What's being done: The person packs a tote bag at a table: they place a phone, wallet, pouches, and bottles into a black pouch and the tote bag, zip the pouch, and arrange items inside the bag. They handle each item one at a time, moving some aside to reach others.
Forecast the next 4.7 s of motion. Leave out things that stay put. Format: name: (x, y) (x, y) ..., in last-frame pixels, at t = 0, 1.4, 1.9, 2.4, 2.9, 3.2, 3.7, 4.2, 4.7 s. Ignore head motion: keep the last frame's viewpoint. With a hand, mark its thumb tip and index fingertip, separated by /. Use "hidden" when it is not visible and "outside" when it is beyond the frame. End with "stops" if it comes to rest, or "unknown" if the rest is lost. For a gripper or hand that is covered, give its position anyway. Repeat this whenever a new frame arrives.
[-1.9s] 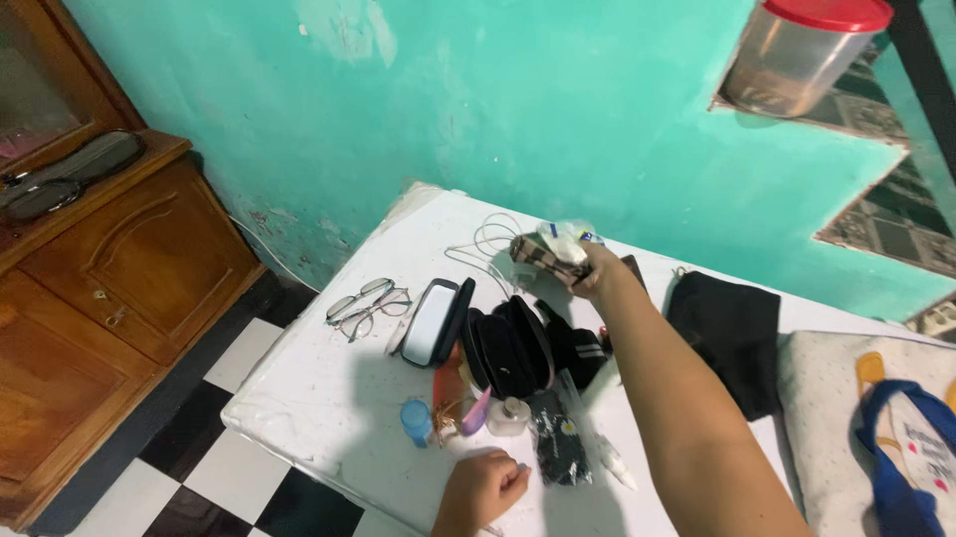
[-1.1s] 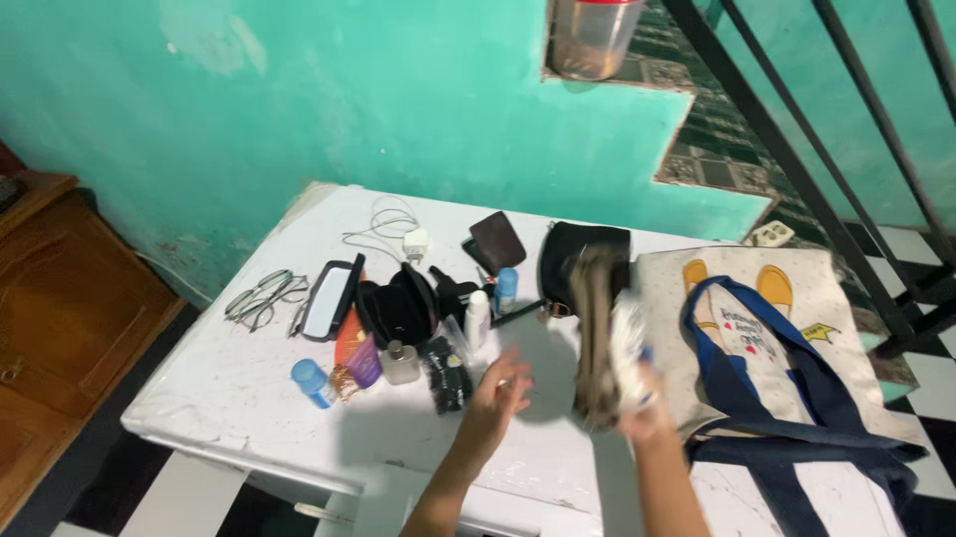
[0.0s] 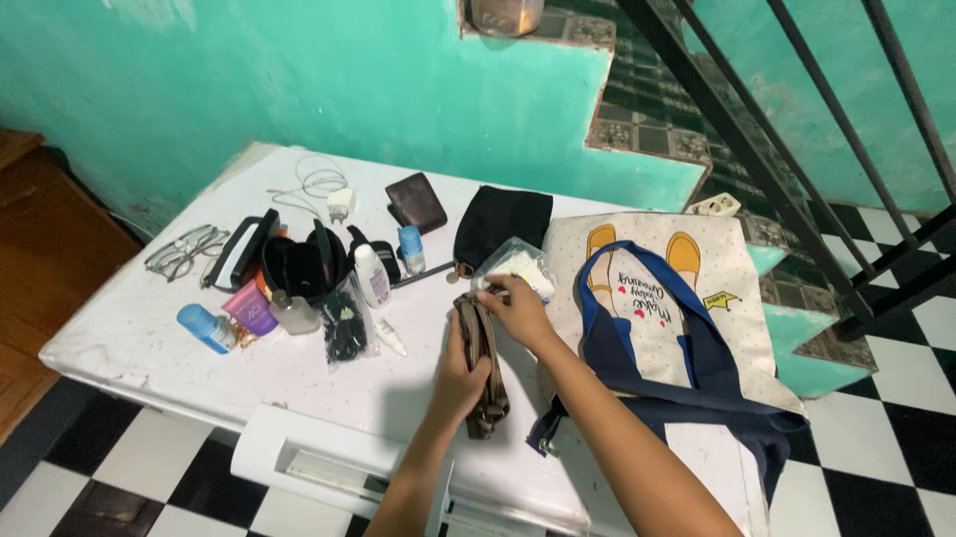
brown plaid pouch: (480, 365) (479, 353) (517, 377) (786, 477) (691, 396) (649, 374) hidden hidden hidden
cream tote bag with blue straps: (660, 321) (660, 321) (660, 321) (636, 310) (657, 289) (656, 290) (661, 313) stops
left hand: (483, 352)/(451, 306) (461, 289)/(470, 285) (519, 296)/(514, 300) (636, 400)/(640, 363) (664, 300)/(646, 287) (684, 354)/(677, 334) (675, 377)/(680, 336) (622, 381)/(627, 331) (581, 401)/(587, 377)
right hand: (476, 295)/(481, 284) (500, 383)/(509, 376) (524, 404)/(557, 352) (840, 485)/(810, 451) (738, 396)/(717, 389) (658, 298)/(655, 292) (619, 337)/(625, 321) (641, 418)/(629, 400) (572, 291)/(595, 247)

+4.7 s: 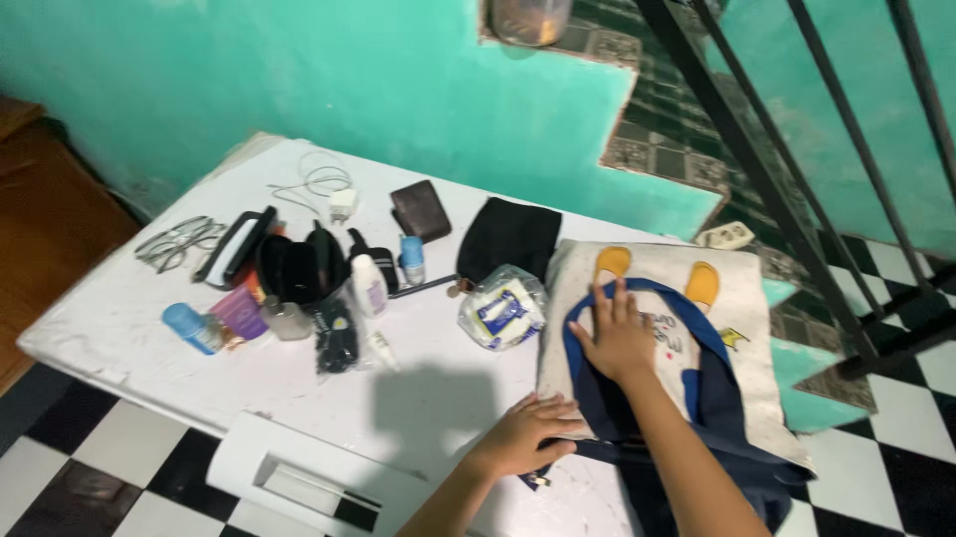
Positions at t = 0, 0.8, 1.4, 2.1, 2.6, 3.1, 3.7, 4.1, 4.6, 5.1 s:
clear plastic packet with blue label: (502, 309) (479, 312) (687, 376) (665, 484) (685, 489) (691, 486) hidden hidden hidden hidden
cream tote bag with blue straps: (665, 355) (665, 355) (646, 332) (655, 343) (656, 330) (666, 342) (669, 341) (677, 354) (670, 337) (642, 325)
left hand: (572, 446)/(580, 420) (444, 383)/(438, 359) (591, 432)/(581, 386) (654, 326)/(649, 308) (660, 337)/(658, 322) (669, 354)/(667, 337) (683, 386)/(686, 369) (678, 417)/(682, 395) (668, 404)/(667, 344) (563, 421)/(567, 375)
right hand: (571, 326)/(598, 282) (456, 343)/(477, 311) (758, 407)/(705, 370) (637, 467)/(648, 452) (619, 376)/(633, 364) (660, 488)/(719, 445) (663, 379)/(674, 386) (632, 342)/(643, 341) (626, 405)/(624, 395) (497, 310)/(497, 291)

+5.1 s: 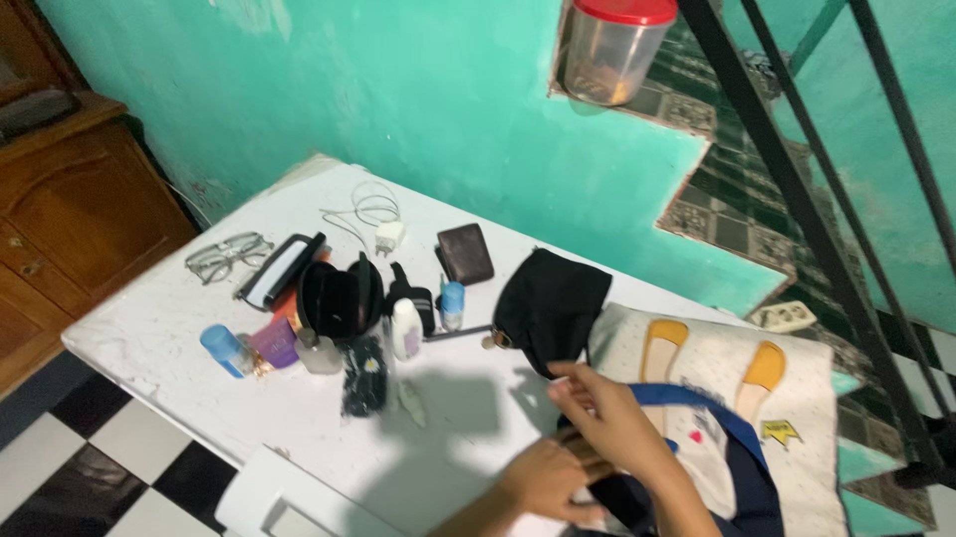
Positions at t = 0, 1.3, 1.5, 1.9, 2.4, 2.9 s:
cream tote bag with blue straps: (710, 425) (750, 450) (734, 439) (719, 455) (752, 465) (783, 466)
dark brown leather wallet: (465, 254) (619, 376) (741, 471) outside outside (728, 481)
left hand: (608, 522)/(616, 466) (602, 509)/(617, 461) (624, 512)/(628, 463) outside/(688, 490) (736, 473)/(735, 455) (782, 472)/(780, 450)
right hand: (553, 393)/(553, 368) (616, 381)/(654, 382) (742, 478)/(781, 473) outside outside (759, 483)/(742, 470)

